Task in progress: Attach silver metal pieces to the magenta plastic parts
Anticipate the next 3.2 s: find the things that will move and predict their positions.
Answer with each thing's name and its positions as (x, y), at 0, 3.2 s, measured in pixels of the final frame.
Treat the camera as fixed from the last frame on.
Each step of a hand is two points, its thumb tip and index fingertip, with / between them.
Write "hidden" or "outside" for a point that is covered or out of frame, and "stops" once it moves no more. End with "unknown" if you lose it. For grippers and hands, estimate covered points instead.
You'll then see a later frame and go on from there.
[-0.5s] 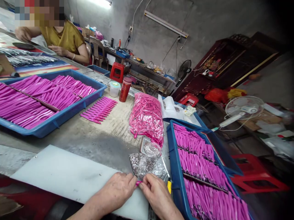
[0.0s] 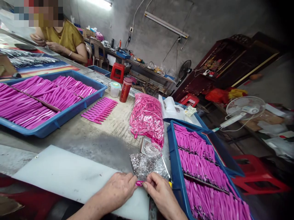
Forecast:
magenta plastic tool with cap: (139, 183) (87, 125)
left hand: (135, 185)/(133, 187) (90, 129)/(91, 128)

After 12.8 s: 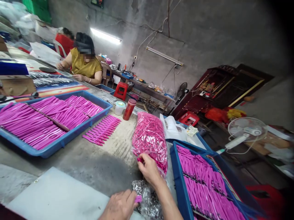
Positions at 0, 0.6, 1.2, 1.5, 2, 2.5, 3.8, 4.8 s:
light magenta plastic handle: (137, 199) (140, 204) (140, 217) outside outside outside hidden hidden
glossy dark magenta plastic cap: (140, 159) (151, 201) (150, 219) outside outside outside outside outside
left hand: (135, 200)/(135, 200) (138, 205)/(139, 204) outside outside outside outside outside outside
right hand: (141, 162)/(138, 162) (150, 202)/(146, 201) outside/(145, 219) outside outside outside outside outside

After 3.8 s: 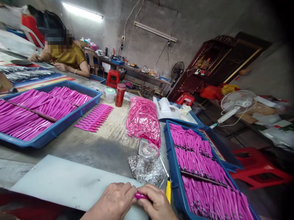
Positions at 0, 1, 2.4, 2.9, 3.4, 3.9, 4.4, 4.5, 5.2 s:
glossy dark magenta plastic cap: (141, 196) (142, 190) (141, 192) (140, 192) (140, 193) (140, 193) (142, 189) (141, 188) (139, 186)
left hand: (133, 196)/(133, 200) (137, 191)/(137, 192) (137, 193)/(134, 199) (137, 193)/(135, 198) (136, 193)/(135, 197) (136, 194)/(134, 200) (136, 190)/(135, 193) (136, 189)/(135, 192) (134, 185)/(134, 189)
right hand: (138, 199)/(135, 198) (140, 193)/(137, 190) (140, 195)/(136, 197) (137, 193)/(134, 196) (138, 193)/(134, 197) (137, 193)/(135, 198) (141, 193)/(137, 186) (145, 193)/(139, 183) (152, 168)/(147, 172)

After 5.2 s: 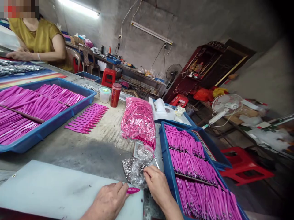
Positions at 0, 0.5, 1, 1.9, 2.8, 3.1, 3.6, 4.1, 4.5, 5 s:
right hand: (147, 171)/(142, 175) (146, 171)/(143, 175) (145, 169)/(143, 173) (144, 170)/(141, 173) (134, 186)/(132, 194) (136, 188)/(133, 195) (136, 189)/(134, 200) (135, 189)/(133, 195) (133, 186)/(133, 199) (134, 189)/(133, 198)

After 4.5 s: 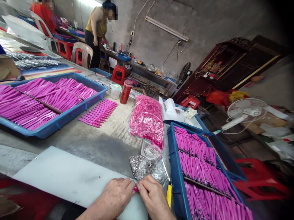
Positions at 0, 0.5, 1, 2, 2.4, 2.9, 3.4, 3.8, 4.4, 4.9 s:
right hand: (139, 182)/(139, 195) (140, 185)/(138, 194) (152, 169)/(148, 173) (151, 168)/(148, 171) (150, 168)/(147, 172) (151, 168)/(148, 173) (152, 171)/(150, 178) (151, 199)/(146, 206) stops

